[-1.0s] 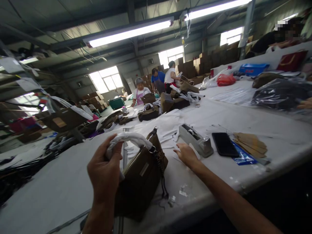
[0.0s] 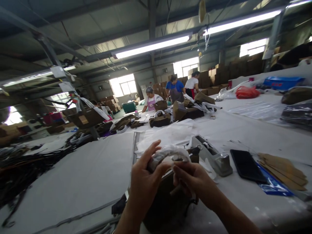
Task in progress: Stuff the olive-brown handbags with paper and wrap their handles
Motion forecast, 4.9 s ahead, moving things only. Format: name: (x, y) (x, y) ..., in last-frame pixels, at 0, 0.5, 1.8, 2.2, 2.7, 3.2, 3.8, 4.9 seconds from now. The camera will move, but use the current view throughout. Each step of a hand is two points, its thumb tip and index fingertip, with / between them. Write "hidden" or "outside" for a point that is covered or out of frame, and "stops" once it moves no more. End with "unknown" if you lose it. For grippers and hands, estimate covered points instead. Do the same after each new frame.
olive-brown handbag: (166, 201) (163, 200) (164, 200) (166, 201) (165, 202) (154, 177) (149, 179) (149, 179)
white serrated foam strip: (175, 189) (169, 167) (163, 155) (162, 157) (178, 190) hidden hidden (143, 173)
small clear plastic film: hidden hidden hidden hidden hidden hidden (208, 187) (201, 204)
left hand: (165, 158)/(158, 143) (156, 148)/(158, 155) (160, 153)/(162, 140) (163, 151)/(158, 135) (160, 150)/(164, 159) (150, 140)/(146, 133) (151, 159)/(136, 139) (201, 209)/(203, 198)
right hand: (173, 167)/(171, 177) (173, 171)/(173, 169) (163, 157)/(166, 167) (171, 159)/(163, 160) (190, 178)/(182, 173) (216, 203)/(209, 197) (213, 190)/(206, 183) (209, 207)/(205, 214)

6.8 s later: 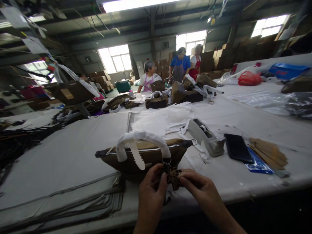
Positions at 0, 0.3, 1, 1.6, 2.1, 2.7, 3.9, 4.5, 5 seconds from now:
left hand: (165, 174)/(163, 166) (167, 175)/(166, 167) (168, 176)/(165, 167) (159, 172)/(160, 163) (161, 168)/(160, 166) (156, 167)/(153, 165) (174, 177)/(176, 171) (173, 178)/(176, 171) (173, 177)/(176, 176)
right hand: (180, 179)/(177, 181) (178, 180)/(175, 181) (185, 170)/(179, 167) (179, 166)/(172, 163) (179, 165)/(171, 163) (200, 175)/(199, 177) (181, 174)/(181, 173) (180, 175)/(179, 178) (179, 176)/(176, 179)

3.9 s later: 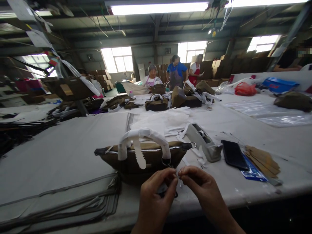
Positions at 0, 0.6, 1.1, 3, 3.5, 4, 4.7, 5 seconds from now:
white wrapping sheet: hidden hidden hidden hidden hidden hidden (172, 196) (168, 190)
right hand: (181, 177)/(181, 177) (180, 178)/(179, 181) (179, 179)/(176, 182) unknown

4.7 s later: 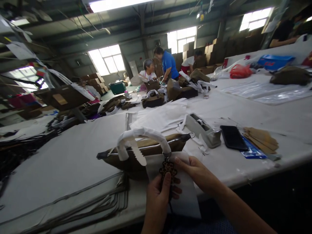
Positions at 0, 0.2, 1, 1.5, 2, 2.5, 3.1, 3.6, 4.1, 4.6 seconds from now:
white wrapping sheet: (175, 184) (172, 179) (170, 183) (173, 186) (170, 189) (166, 176) (165, 171) (161, 199) (163, 179) (163, 171)
left hand: (170, 171)/(175, 176) (172, 174)/(178, 180) (168, 174)/(168, 168) (166, 174)/(165, 167) (166, 175)/(165, 170) (164, 177)/(158, 161) (170, 181)/(158, 159) (160, 178)/(159, 165) (168, 174)/(164, 169) (166, 174)/(162, 168)
right hand: (175, 160)/(175, 173) (169, 166)/(168, 168) (169, 165)/(164, 155) (181, 168)/(174, 166) (174, 172)/(171, 165) (170, 170)/(170, 176) (166, 171)/(175, 184) (168, 168)/(173, 183) (204, 137)/(199, 137) (211, 124)/(210, 127)

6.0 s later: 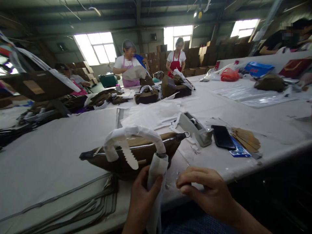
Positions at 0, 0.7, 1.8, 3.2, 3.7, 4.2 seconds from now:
white wrapping sheet: (156, 182) (156, 180) (161, 182) hidden hidden (158, 188)
left hand: (162, 174)/(157, 168) (161, 177)/(158, 169) (168, 174)/(162, 172) unknown
right hand: (180, 187)/(178, 188) (159, 165)/(169, 171) (167, 220)/(165, 216) (213, 117)/(209, 122) (211, 137)/(211, 140) (213, 158)/(210, 157)

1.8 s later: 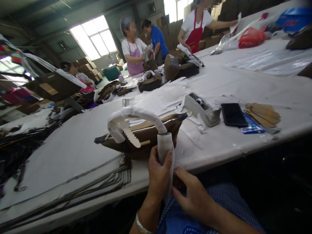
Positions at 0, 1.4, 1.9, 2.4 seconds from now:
right hand: (172, 187)/(170, 184) (219, 92)/(215, 99) (217, 115)/(218, 119) (217, 135)/(215, 135)

